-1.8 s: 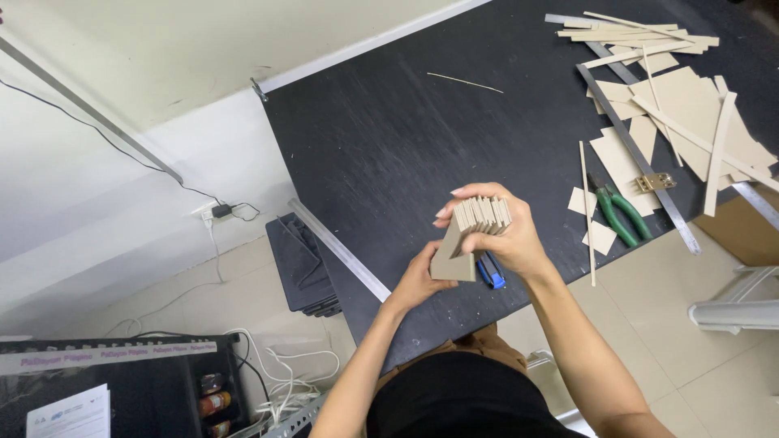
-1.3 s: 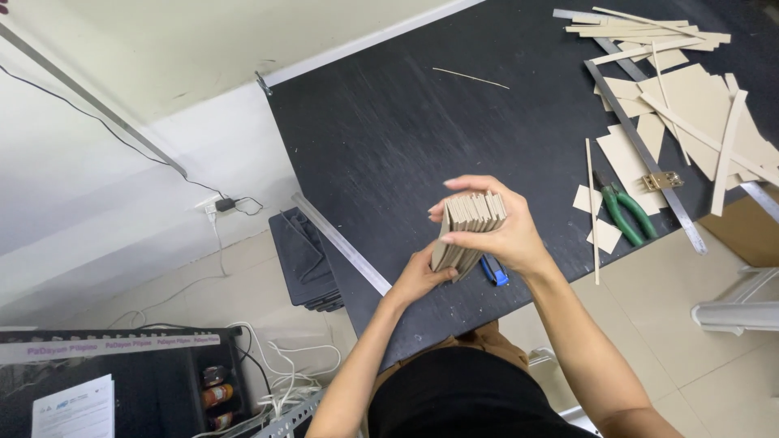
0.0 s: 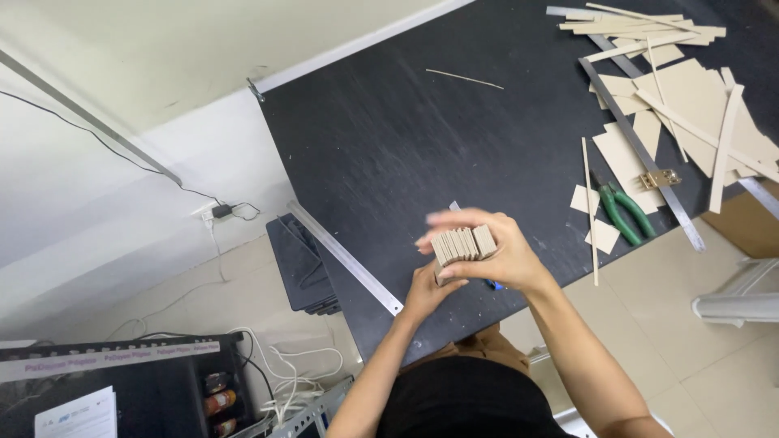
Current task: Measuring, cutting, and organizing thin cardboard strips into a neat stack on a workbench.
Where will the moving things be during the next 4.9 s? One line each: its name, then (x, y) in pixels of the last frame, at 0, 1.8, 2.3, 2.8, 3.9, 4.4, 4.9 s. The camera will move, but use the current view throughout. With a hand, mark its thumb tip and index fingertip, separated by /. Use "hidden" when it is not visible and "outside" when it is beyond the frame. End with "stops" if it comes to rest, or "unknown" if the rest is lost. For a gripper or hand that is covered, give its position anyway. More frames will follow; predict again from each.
thick stack of cardboard strips: (463, 247) hidden hidden (476, 245) (437, 278) (430, 247) (420, 239)

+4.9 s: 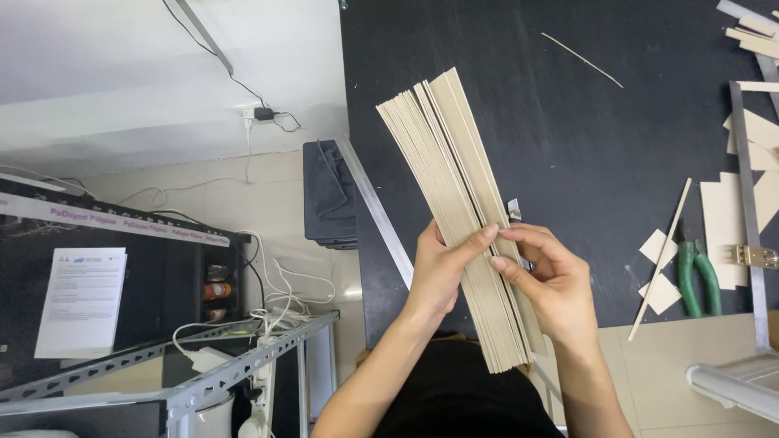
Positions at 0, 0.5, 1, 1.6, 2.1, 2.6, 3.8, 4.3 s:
thick stack of cardboard strips: (466, 219) (468, 223) (471, 223) (470, 202) (453, 142) (451, 140) (448, 160) (446, 163)
left hand: (503, 227)/(481, 209) (505, 229)/(483, 210) (502, 229)/(481, 210) (500, 196)/(479, 182) (481, 141)/(463, 137) (469, 147)/(467, 134) (458, 171)/(463, 154) (452, 171)/(461, 154)
right hand: (494, 263)/(505, 233) (492, 271)/(503, 247) (503, 263)/(503, 247) (492, 243)/(500, 221) (480, 202)/(487, 188) (480, 200)/(488, 188) (476, 227)/(484, 210) (481, 222)/(481, 214)

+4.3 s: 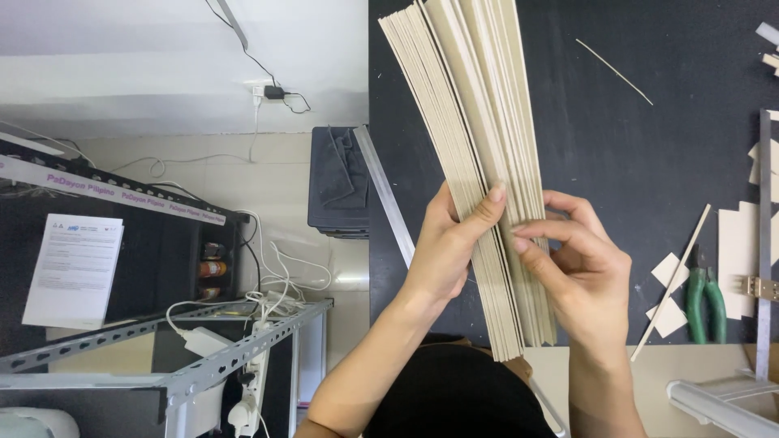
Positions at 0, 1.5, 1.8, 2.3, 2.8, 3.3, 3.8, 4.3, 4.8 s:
thick stack of cardboard strips: (489, 176) (487, 175) (487, 176) (491, 178) (487, 180) (487, 180) (483, 182) (471, 168) (537, 156)
thin stack of cardboard strips: hidden hidden hidden hidden hidden hidden hidden (453, 193) (431, 208)
left hand: (499, 188)/(505, 168) (505, 200)/(504, 172) (502, 201)/(503, 173) (505, 199)/(505, 172) (504, 198)/(511, 174) (507, 200)/(515, 175) (506, 187)/(507, 167) (489, 172)/(471, 153) (455, 202)/(454, 196)
right hand: (518, 241)/(520, 233) (502, 251)/(510, 234) (506, 250)/(511, 236) (500, 257)/(509, 238) (509, 252)/(508, 242) (497, 258)/(504, 244) (500, 250)/(508, 234) (474, 218)/(514, 170) (529, 190)/(558, 153)

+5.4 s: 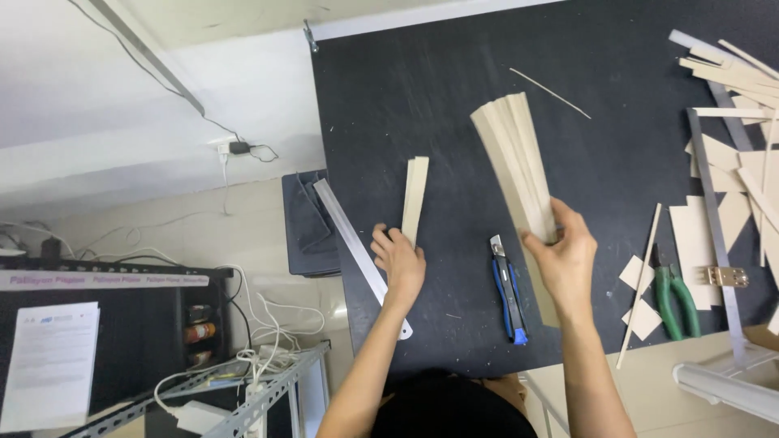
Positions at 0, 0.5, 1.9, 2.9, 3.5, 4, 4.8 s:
thick stack of cardboard strips: (527, 204) (457, 264) (442, 281) stops
thin stack of cardboard strips: (411, 225) (398, 272) stops
left hand: (416, 251)/(402, 237) (476, 270)/(467, 248) (460, 298)/(450, 257) stops
right hand: (524, 236)/(552, 201) (467, 312)/(478, 262) (481, 324)/(481, 305) (482, 322)/(482, 305) (488, 317)/(484, 299) (477, 327)/(479, 309) (474, 325)/(474, 312)

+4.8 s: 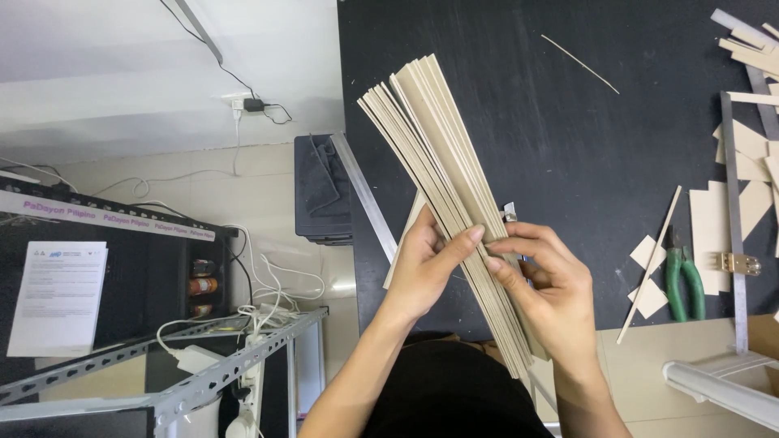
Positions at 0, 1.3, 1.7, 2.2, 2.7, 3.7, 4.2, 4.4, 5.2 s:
thick stack of cardboard strips: (461, 217) (461, 220) (463, 219) (464, 219) (462, 219) (461, 217) (461, 217) (459, 217) (446, 207)
left hand: (479, 231)/(471, 197) (478, 233)/(471, 202) (477, 231)/(468, 204) (479, 230)/(468, 201) (477, 230)/(467, 201) (477, 228)/(466, 198) (474, 226)/(464, 195) (471, 229)/(461, 197) (466, 214)/(448, 195)
right hand: (490, 263)/(491, 251) (488, 267)/(490, 252) (496, 262)/(496, 249) (487, 273)/(491, 256) (494, 265)/(491, 252) (481, 271)/(484, 256) (474, 272)/(481, 256) (480, 269)/(484, 255) (456, 265)/(468, 212)

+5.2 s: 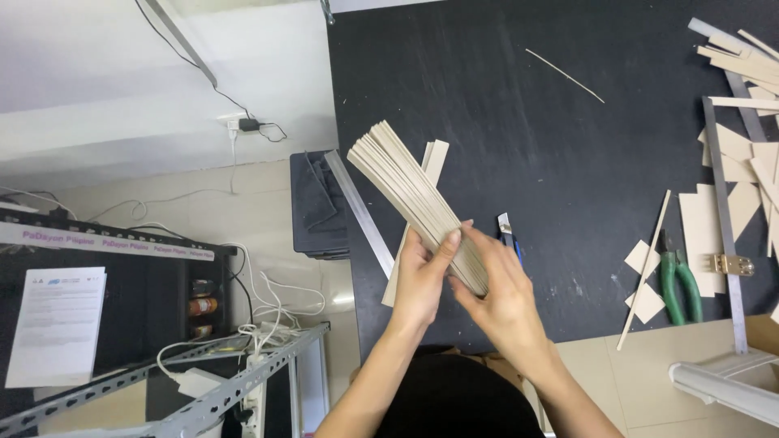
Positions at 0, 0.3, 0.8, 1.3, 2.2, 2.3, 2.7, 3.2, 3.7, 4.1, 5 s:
thick stack of cardboard strips: (438, 225) (461, 201) (551, 125) stops
thin stack of cardboard strips: (413, 225) (413, 225) (420, 214) (418, 200) (440, 242) (439, 240) (438, 243) (450, 240) (451, 242) (449, 239) (435, 217)
left hand: (459, 230)/(441, 210) (468, 215)/(434, 203) (424, 230)/(405, 215) (432, 200)/(423, 202) (465, 255)/(457, 222) (464, 256)/(457, 222) (463, 256)/(456, 222) (468, 256)/(460, 220) (469, 256)/(461, 221) (467, 256)/(459, 219) (453, 235)/(446, 217)
right hand: (451, 280)/(461, 228) (469, 238)/(481, 193) (539, 144)/(552, 120) (419, 251)/(430, 218) (470, 284)/(467, 264) (470, 283)/(467, 265) (472, 284)/(468, 266) (470, 292)/(472, 276) (481, 286)/(476, 274) (469, 291)/(475, 275) (465, 279)/(462, 240)

